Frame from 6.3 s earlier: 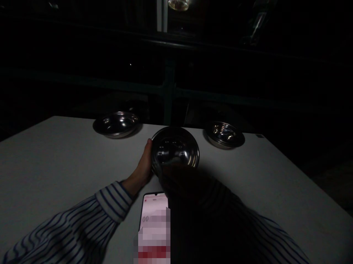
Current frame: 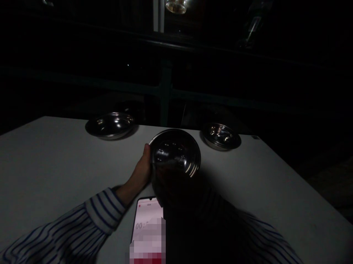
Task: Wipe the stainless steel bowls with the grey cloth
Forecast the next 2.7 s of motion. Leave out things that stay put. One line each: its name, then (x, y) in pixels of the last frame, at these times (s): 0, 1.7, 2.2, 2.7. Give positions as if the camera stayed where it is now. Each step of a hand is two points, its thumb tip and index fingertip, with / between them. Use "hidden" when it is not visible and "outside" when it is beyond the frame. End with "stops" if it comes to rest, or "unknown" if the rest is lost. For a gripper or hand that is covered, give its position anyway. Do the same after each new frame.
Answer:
grey cloth: hidden (177, 177) (179, 175) (162, 178)
left hand: (148, 143)/(160, 150) (148, 141)/(162, 145) (148, 140)/(161, 145) (148, 143)/(167, 146)

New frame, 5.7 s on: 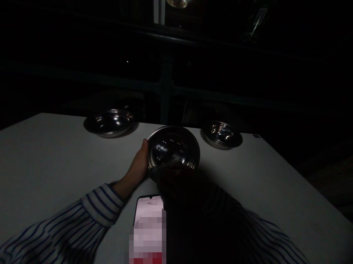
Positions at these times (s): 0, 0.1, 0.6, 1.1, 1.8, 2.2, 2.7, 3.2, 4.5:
grey cloth: (161, 173) (159, 174) (174, 176) (169, 174) (160, 176) (165, 174) (161, 174) (160, 176) (159, 177)
right hand: (168, 184)/(165, 180) (164, 185)/(160, 179) (176, 181)/(172, 180) (170, 183)/(163, 177) (164, 182)/(158, 178) (167, 184)/(163, 179) (163, 183)/(159, 179) (162, 184)/(158, 176) (159, 188)/(155, 176)

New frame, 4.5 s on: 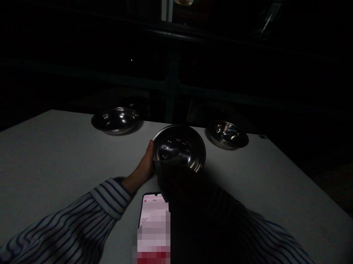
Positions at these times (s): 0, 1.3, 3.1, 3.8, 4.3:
grey cloth: (164, 175) (164, 176) (164, 175) (177, 175) (175, 175)
right hand: (164, 186)/(161, 174) (166, 185)/(162, 175) (169, 181)/(160, 175) (177, 183)/(170, 178) (171, 186)/(167, 174)

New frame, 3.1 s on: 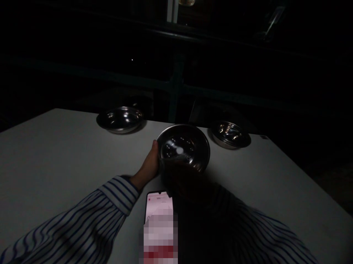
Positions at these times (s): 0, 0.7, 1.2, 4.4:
grey cloth: (169, 172) (182, 173) (179, 172) (171, 176)
right hand: (173, 178)/(165, 173) (181, 180)/(174, 176) (176, 183)/(172, 171) (173, 177)/(168, 167)

